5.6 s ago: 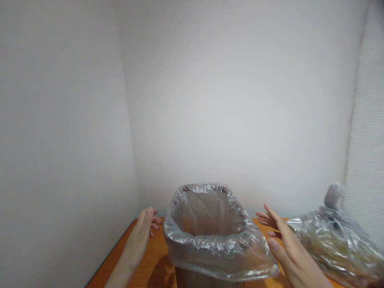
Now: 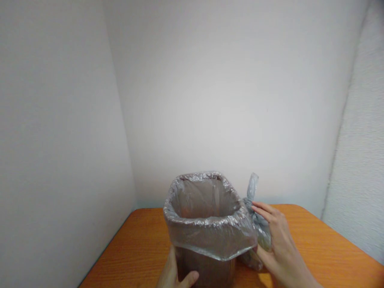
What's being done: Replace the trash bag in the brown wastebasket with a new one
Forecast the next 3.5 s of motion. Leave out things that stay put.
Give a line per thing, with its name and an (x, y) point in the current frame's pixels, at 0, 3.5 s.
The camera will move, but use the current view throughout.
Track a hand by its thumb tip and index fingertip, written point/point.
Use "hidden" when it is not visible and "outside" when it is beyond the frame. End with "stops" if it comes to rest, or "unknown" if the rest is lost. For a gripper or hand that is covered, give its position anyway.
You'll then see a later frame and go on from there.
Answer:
brown plastic wastebasket: (205, 240) (161, 185)
empty gray plastic bag: (208, 216) (149, 207)
clear plastic bag filled with trash: (257, 232) (192, 191)
left hand: (195, 272)/(180, 235) (137, 192)/(138, 190)
right hand: (252, 232)/(253, 211) (166, 203)/(163, 198)

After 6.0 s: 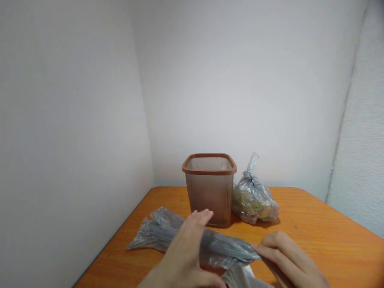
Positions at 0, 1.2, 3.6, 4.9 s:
empty gray plastic bag: (192, 240) (170, 240) (160, 166) (160, 166)
left hand: (218, 273)/(209, 220) (207, 253)/(209, 247) unknown

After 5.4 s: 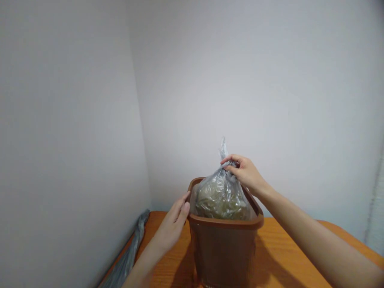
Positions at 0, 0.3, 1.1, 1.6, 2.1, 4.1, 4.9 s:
clear plastic bag filled with trash: (222, 198) (218, 203) (216, 203) (220, 209) (222, 206) (217, 212) (221, 213)
left hand: (186, 204)/(190, 194) (191, 204)/(195, 191) (201, 186)/(200, 190) (216, 197)/(214, 189) (205, 188)/(202, 192) (172, 229)/(179, 232) (191, 189)/(200, 187)
right hand: (225, 166)/(222, 164) (220, 182)/(217, 176) (241, 185)/(240, 187) (228, 200)/(225, 201) (243, 195)/(240, 197) unknown

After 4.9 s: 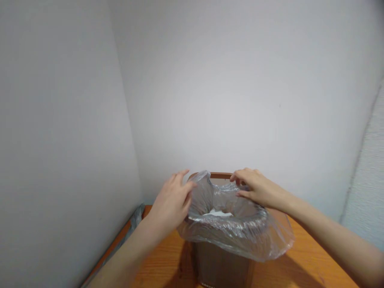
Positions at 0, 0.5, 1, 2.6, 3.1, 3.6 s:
clear plastic bag filled with trash: (227, 218) (229, 209) (229, 214) (229, 207) stops
left hand: (191, 192)/(201, 189) (197, 186)/(200, 185) (188, 243)/(192, 239) outside/(182, 282) outside/(181, 285) outside/(181, 286)
right hand: (236, 192)/(235, 186) (238, 178)/(242, 184) (261, 228)/(258, 236) (278, 271)/(276, 273) unknown

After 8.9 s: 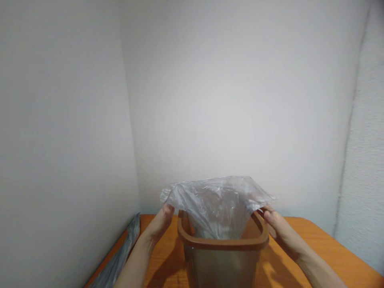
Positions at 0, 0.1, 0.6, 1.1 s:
clear plastic bag filled with trash: (219, 206) (218, 205) (219, 198) (218, 215)
right hand: (261, 208)/(251, 201) (253, 200)/(247, 196) (268, 172)/(266, 175) (222, 191)/(226, 190)

